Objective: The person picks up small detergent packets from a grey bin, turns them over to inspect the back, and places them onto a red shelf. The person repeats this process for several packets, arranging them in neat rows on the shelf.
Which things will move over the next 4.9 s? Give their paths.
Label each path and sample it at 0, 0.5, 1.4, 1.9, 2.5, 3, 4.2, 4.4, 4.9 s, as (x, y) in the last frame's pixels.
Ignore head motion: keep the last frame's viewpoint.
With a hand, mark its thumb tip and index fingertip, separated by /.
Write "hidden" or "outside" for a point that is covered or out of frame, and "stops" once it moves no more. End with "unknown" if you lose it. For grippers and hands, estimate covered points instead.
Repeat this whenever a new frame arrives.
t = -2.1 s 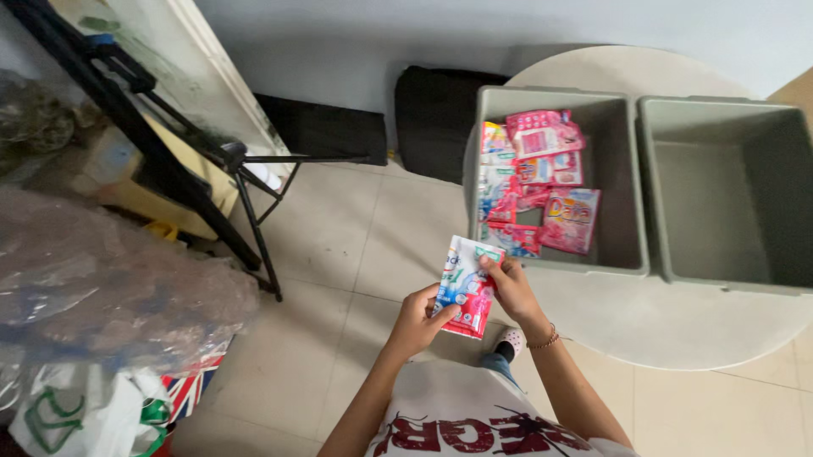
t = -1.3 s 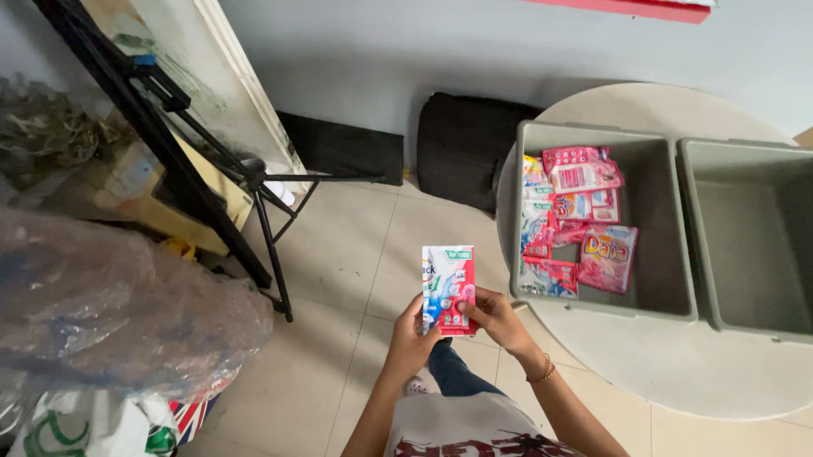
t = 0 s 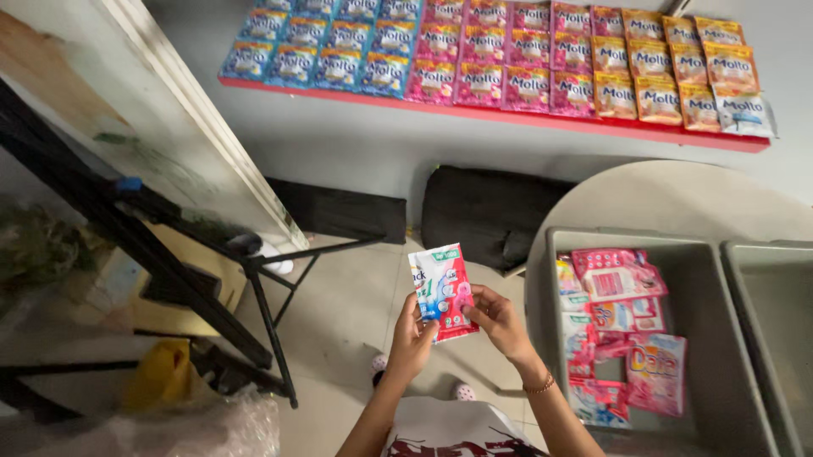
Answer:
red, white and blue Attack detergent packet: (443, 293) (399, 256) (478, 226) (570, 227) (665, 98) hidden outside outside outside
left hand: (436, 321)/(428, 289) (383, 267)/(390, 247) (469, 231)/(471, 196) (513, 228)/(498, 168) (482, 110)/(450, 10) outside outside outside outside
right hand: (465, 309)/(458, 293) (421, 275)/(418, 257) (506, 274)/(478, 230) (594, 247)/(578, 221) (698, 141)/(684, 111) outside outside outside outside

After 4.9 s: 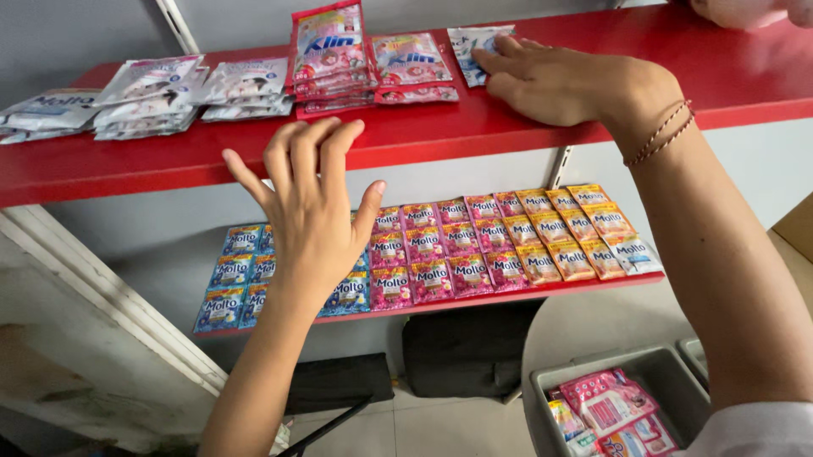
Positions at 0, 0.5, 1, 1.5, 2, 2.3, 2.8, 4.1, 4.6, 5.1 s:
red, white and blue Attack detergent packet: (488, 55) (506, 81) hidden hidden hidden hidden hidden hidden hidden hidden
left hand: (385, 188)/(353, 130) (402, 240)/(348, 160) (478, 439)/(418, 378) outside outside outside outside outside outside/(570, 413) outside/(582, 421)
right hand: (495, 83)/(487, 49) (571, 155)/(587, 79) (543, 438)/(546, 384) outside outside outside outside outside outside outside

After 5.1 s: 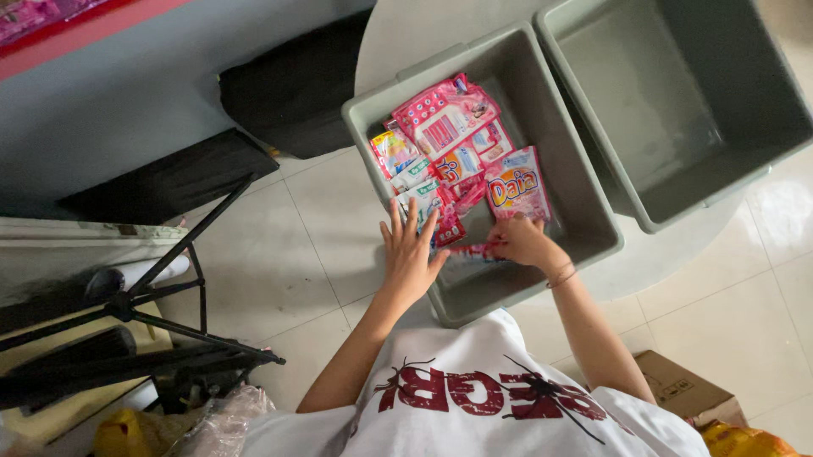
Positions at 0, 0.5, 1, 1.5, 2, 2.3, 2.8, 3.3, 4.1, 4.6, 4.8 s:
red, white and blue Attack detergent packet: (475, 253) (511, 226) (578, 278) (594, 308) (609, 299) (569, 308) (555, 358) (491, 406) (503, 452) (547, 418) (578, 393)
left hand: (448, 252)/(435, 207) (498, 231)/(490, 207) (566, 270)/(560, 252) (581, 279)/(572, 276) (594, 313)/(562, 279) (554, 309)/(546, 278) (529, 345)/(545, 334) (490, 415)/(488, 399) outside/(494, 435) (531, 410)/(525, 405) (564, 388)/(557, 381)
right hand: (492, 253)/(491, 244) (530, 237)/(515, 225) (576, 280)/(564, 270) (587, 316)/(580, 305) (598, 306)/(599, 296) (583, 367)/(580, 318) (559, 316)/(545, 306) (506, 405)/(499, 390) (502, 435)/(495, 402) (550, 384)/(536, 366) (574, 342)/(561, 340)

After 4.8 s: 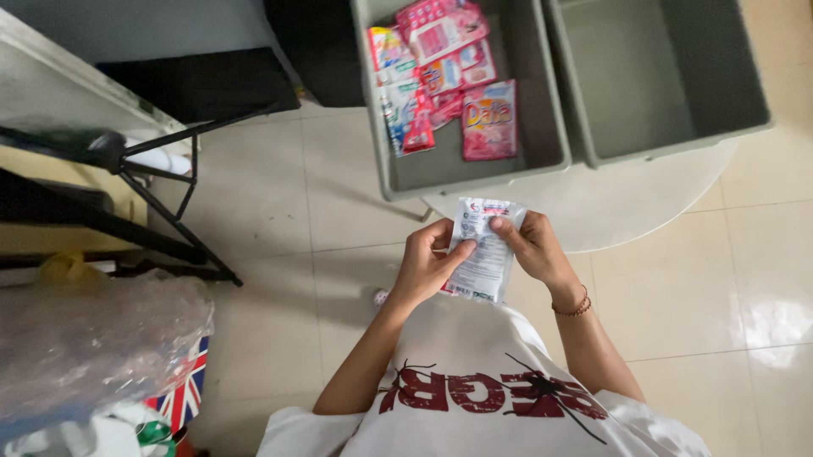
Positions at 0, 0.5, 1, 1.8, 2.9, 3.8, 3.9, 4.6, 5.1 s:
red, white and blue Attack detergent packet: (483, 249) (526, 206) (515, 201) (405, 163) (347, 146) (459, 191) (473, 196) (514, 212) (499, 202)
left hand: (472, 242)/(469, 241) (523, 222)/(517, 210) (513, 207)/(507, 200) (406, 193)/(395, 170) (331, 178)/(336, 170) (444, 189)/(441, 200) (456, 187)/(454, 192) (508, 218)/(494, 231) (498, 217)/(490, 223)
right hand: (496, 220)/(487, 226) (537, 177)/(529, 175) (536, 175)/(524, 179) (427, 187)/(433, 160) (348, 174)/(353, 139) (471, 175)/(464, 186) (481, 177)/(477, 190) (525, 175)/(520, 191) (504, 194)/(497, 193)

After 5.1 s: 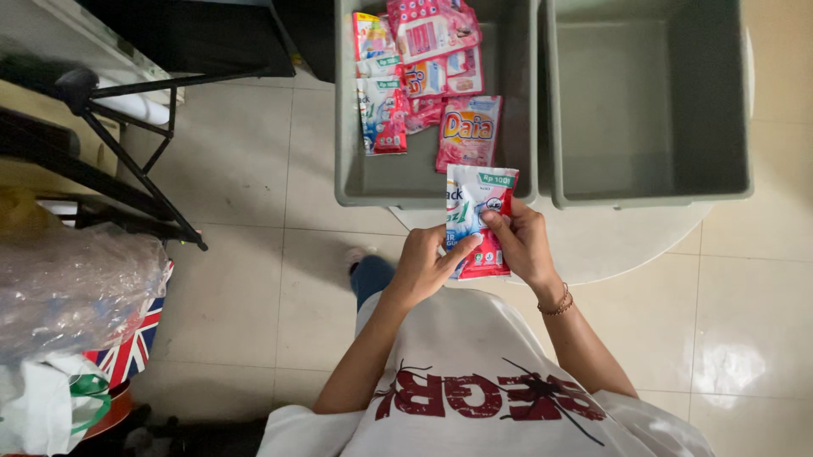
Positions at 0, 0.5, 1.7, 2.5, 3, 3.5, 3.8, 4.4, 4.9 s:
red, white and blue Attack detergent packet: (480, 221) (408, 198) (222, 114) outside outside hidden hidden hidden hidden
left hand: (476, 239)/(468, 243) (400, 222)/(401, 214) (211, 173)/(202, 104) outside unknown
right hand: (487, 213)/(481, 210) (419, 198)/(415, 191) (249, 182)/(246, 115) outside outside unknown

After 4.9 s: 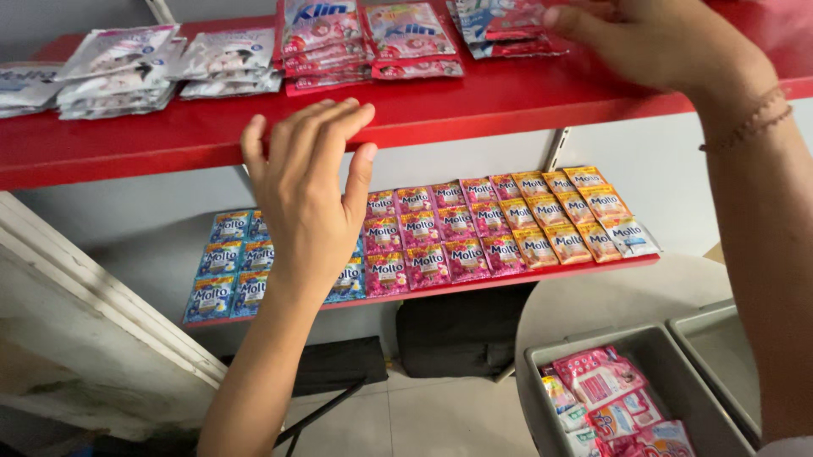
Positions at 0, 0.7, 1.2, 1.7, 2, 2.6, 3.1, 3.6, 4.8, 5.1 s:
left hand: (374, 144)/(361, 112) (429, 245)/(374, 187) outside/(494, 444) outside outside outside outside outside outside/(494, 405) (520, 449)/(479, 397)
right hand: (556, 28)/(572, 32) (647, 342)/(649, 301) outside/(595, 439) outside outside outside outside outside (578, 367)/(572, 348) (553, 345)/(538, 326)

